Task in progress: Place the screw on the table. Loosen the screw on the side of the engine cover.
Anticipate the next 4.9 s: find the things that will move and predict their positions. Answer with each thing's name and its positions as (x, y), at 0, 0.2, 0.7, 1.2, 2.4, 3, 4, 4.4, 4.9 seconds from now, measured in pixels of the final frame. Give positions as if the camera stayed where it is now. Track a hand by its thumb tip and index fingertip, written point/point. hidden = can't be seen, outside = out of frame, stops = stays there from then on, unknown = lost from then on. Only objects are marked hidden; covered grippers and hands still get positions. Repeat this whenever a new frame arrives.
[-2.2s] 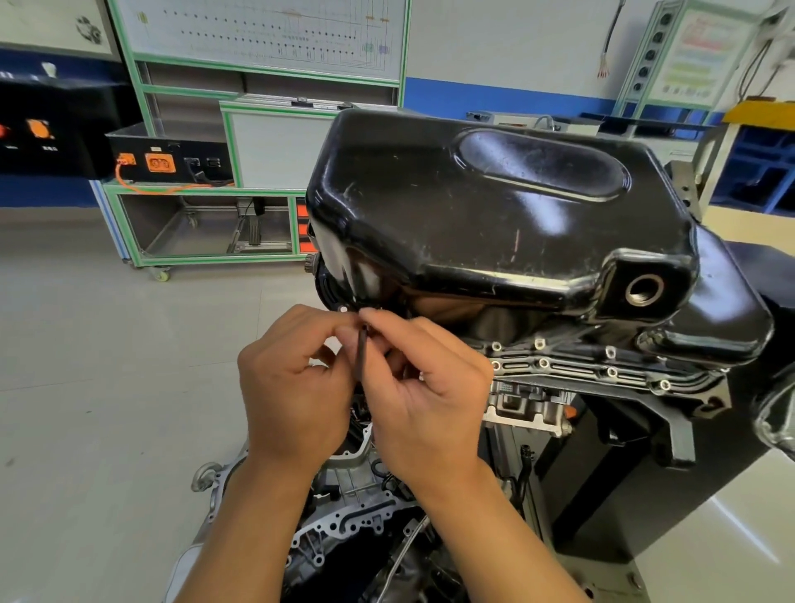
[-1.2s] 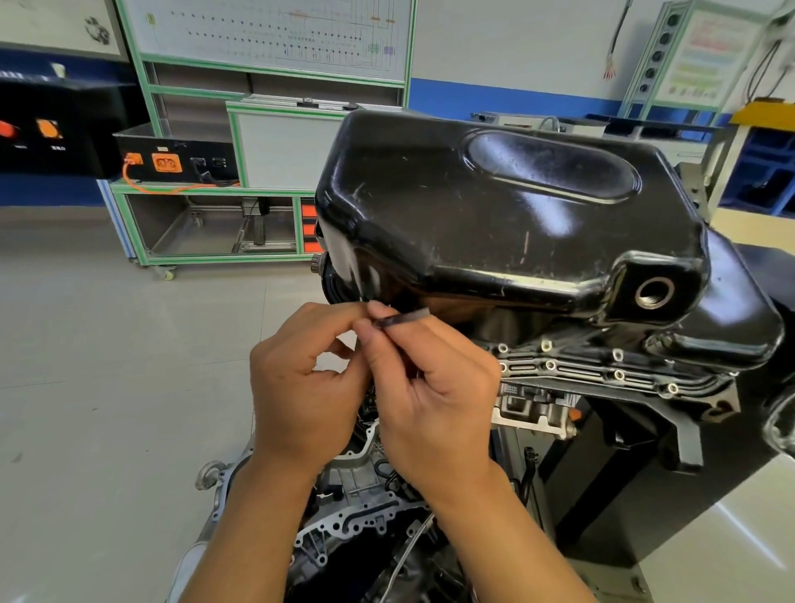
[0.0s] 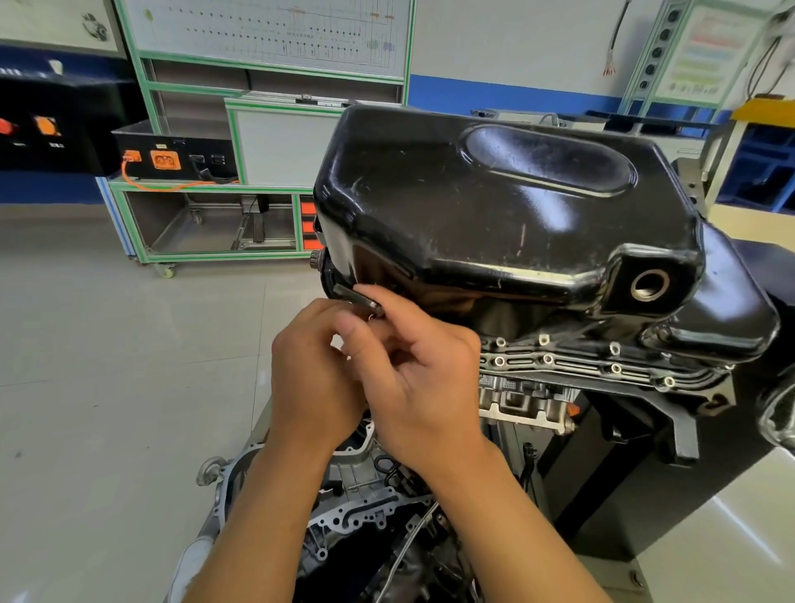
black L-shaped hex key: (368, 305) (349, 327) (371, 304) (379, 294) (358, 296) outside outside outside outside
small metal screw: hidden hidden hidden hidden hidden (564, 367) outside outside outside
left hand: (375, 322)/(402, 328) (366, 331)/(378, 302) (359, 325)/(368, 321) (368, 326)/(376, 330) (364, 324)/(376, 327) (625, 377)/(601, 330) outside outside outside
right hand: (355, 314)/(359, 284) (355, 318)/(350, 290) (362, 316)/(378, 307) (371, 309)/(358, 294) (370, 311)/(365, 288) outside outside outside outside

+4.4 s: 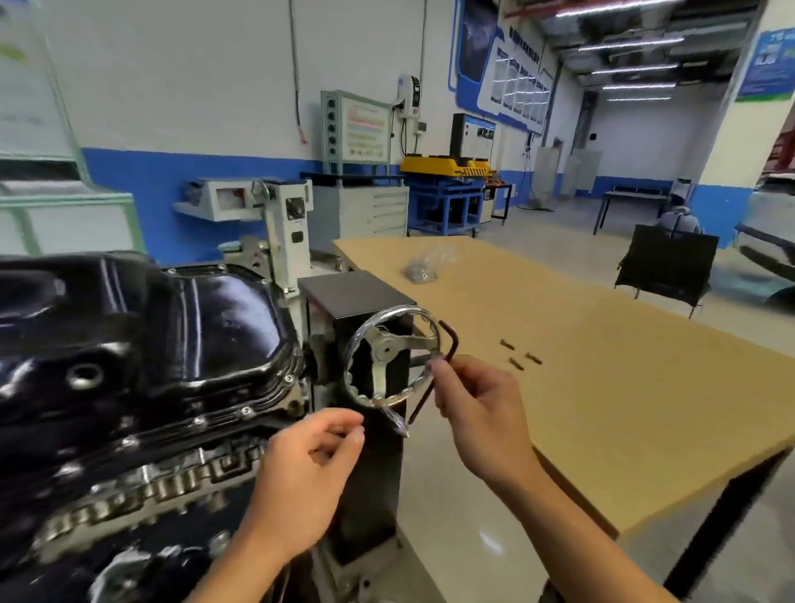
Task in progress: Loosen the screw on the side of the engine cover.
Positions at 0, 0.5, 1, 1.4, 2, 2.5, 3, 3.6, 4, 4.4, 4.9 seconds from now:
black L-shaped hex key: (435, 373) (434, 421) (532, 374) (549, 366) (579, 360) (539, 346) outside outside outside outside outside
left hand: (358, 432)/(367, 422) (334, 452)/(350, 451) (475, 389)/(475, 387) (488, 372)/(483, 378) (508, 358)/(511, 361) (440, 377)/(450, 373) outside outside outside outside outside
right hand: (432, 359)/(429, 397) (444, 395)/(426, 417) (542, 351)/(527, 377) (562, 345)/(547, 362) (592, 348)/(577, 365) (542, 334)/(530, 354) outside outside outside outside outside

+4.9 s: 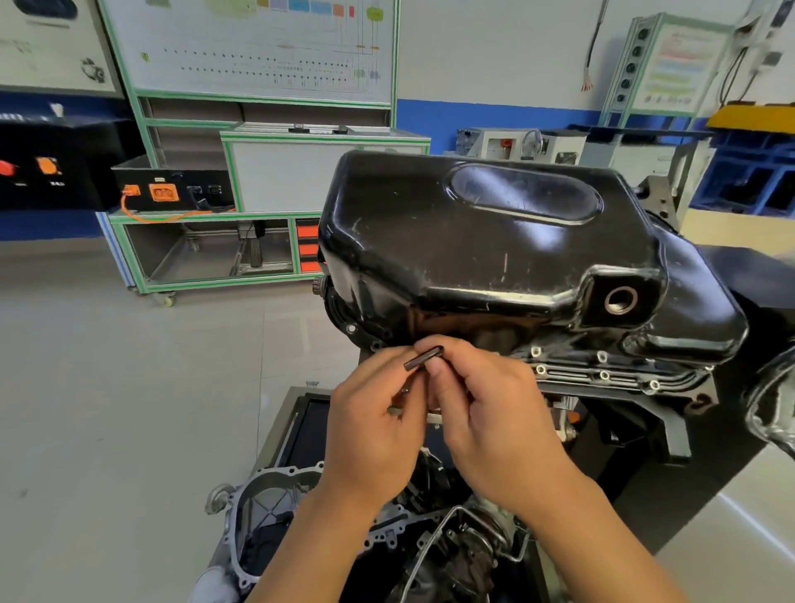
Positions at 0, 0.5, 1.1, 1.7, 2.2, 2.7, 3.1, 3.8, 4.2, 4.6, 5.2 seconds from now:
black L-shaped hex key: (430, 356) (447, 369) (422, 352) (459, 363) (431, 384) (416, 381) (427, 356) (417, 374) (431, 353) (464, 376) (451, 370)
left hand: (424, 363)/(438, 347) (428, 369)/(441, 369) (423, 362)/(438, 391) (428, 360)/(438, 369) (412, 367)/(421, 401) (423, 368)/(439, 356) (419, 371)/(446, 363) (426, 365)/(448, 370) (430, 371)/(445, 355) (434, 371)/(442, 379) (430, 364)/(459, 373)
right hand: (431, 356)/(409, 346) (422, 370)/(432, 368) (418, 365)/(400, 342) (425, 364)/(440, 355) (422, 373)/(410, 342) (423, 372)/(419, 360) (418, 380)/(423, 357) (424, 377)/(427, 352) (430, 371)/(427, 358) (420, 377)/(432, 354) (438, 369)/(430, 343)

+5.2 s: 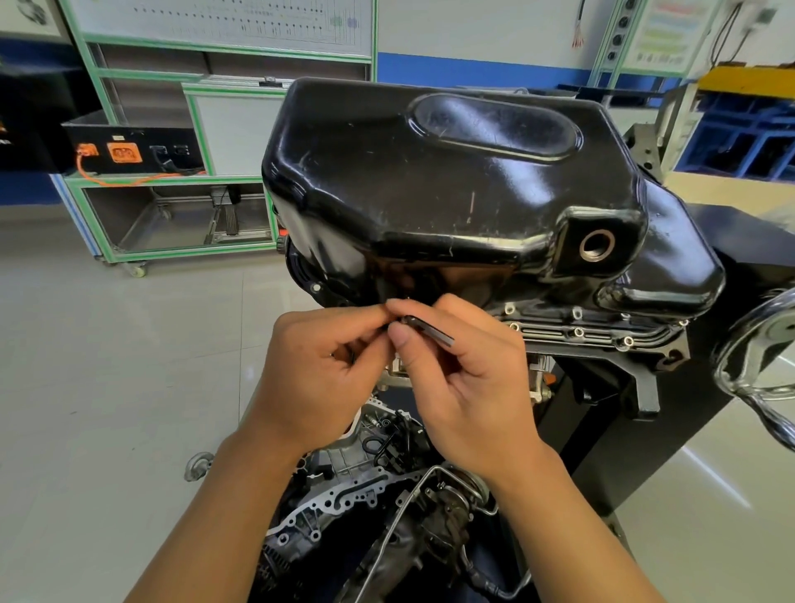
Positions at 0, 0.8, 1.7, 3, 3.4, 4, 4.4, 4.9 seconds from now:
black L-shaped hex key: (417, 324) (415, 301) (399, 330) (424, 304) (421, 307) (417, 313) (387, 331) (405, 322)
left hand: (394, 319)/(422, 326) (399, 319)/(421, 307) (406, 326)/(409, 305) (397, 311)/(388, 343) (409, 329)/(427, 336) (396, 316)/(383, 336) (385, 338)/(392, 378) (391, 334)/(419, 339)
right hand: (403, 324)/(394, 296) (407, 321)/(396, 301) (401, 327)/(401, 313) (401, 308)/(386, 304) (397, 283)/(408, 354) (372, 316)/(367, 318) (384, 295)/(383, 369) (379, 318)/(373, 312)

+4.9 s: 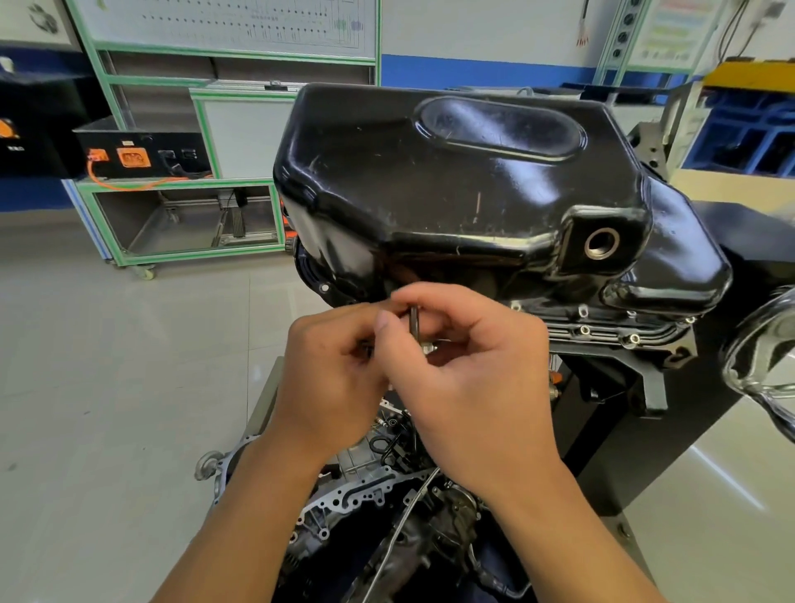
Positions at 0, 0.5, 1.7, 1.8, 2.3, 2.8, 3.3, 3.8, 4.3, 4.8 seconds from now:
black L-shaped hex key: (414, 321) (413, 283) (409, 299) (401, 316) (434, 298) (466, 291) (524, 342) (545, 342) (543, 342) (495, 340)
left hand: (399, 333)/(427, 338) (397, 309)/(401, 339) (402, 318)/(422, 335) (396, 321)/(419, 321) (411, 347)/(392, 339) (371, 346)/(378, 343) (432, 353)/(439, 315) (483, 345)/(482, 314) (478, 329)/(486, 311) (465, 323)/(472, 339)
right hand: (388, 317)/(382, 311) (396, 304)/(377, 333) (398, 320)/(392, 295) (391, 322)/(398, 293) (405, 319)/(414, 313) (445, 297)/(441, 294) (536, 329)/(522, 319) (530, 329)/(511, 329) (520, 330)/(506, 323) (488, 326)/(468, 312)

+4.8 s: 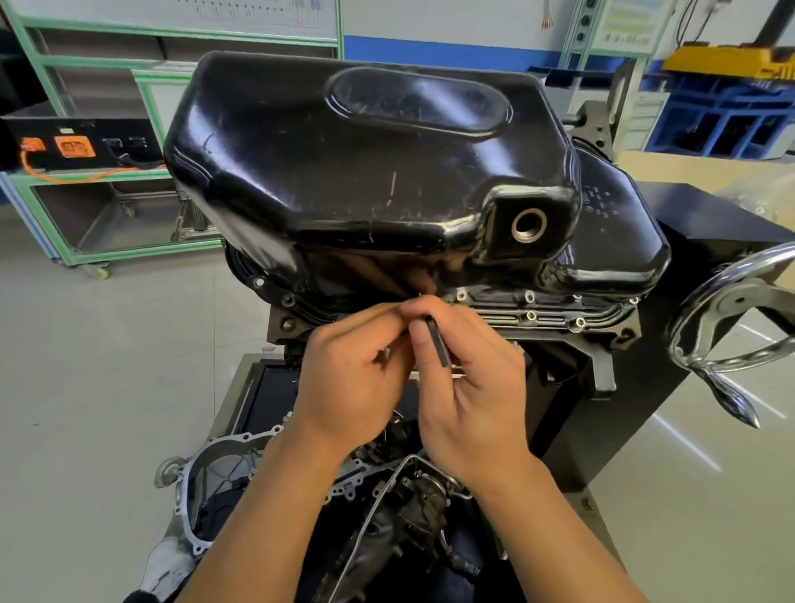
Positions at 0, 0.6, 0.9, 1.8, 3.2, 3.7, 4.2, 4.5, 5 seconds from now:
black L-shaped hex key: (434, 333) (424, 329) (461, 309) (435, 333) (455, 344) (443, 353) (464, 309) (468, 342) (450, 313)
left hand: (407, 315)/(415, 332) (411, 318)/(417, 320) (425, 322)/(448, 294) (416, 327)/(435, 317) (431, 329)/(434, 318) (424, 333)/(441, 331) (427, 325)/(436, 289) (423, 321)/(419, 281) (421, 323)/(436, 276)
right hand: (426, 319)/(404, 304) (426, 319)/(432, 317) (441, 320)/(435, 305) (432, 329)/(437, 298) (430, 319)/(442, 309) (417, 325)/(443, 291) (444, 320)/(441, 308) (432, 324)/(442, 301) (429, 325)/(430, 300)

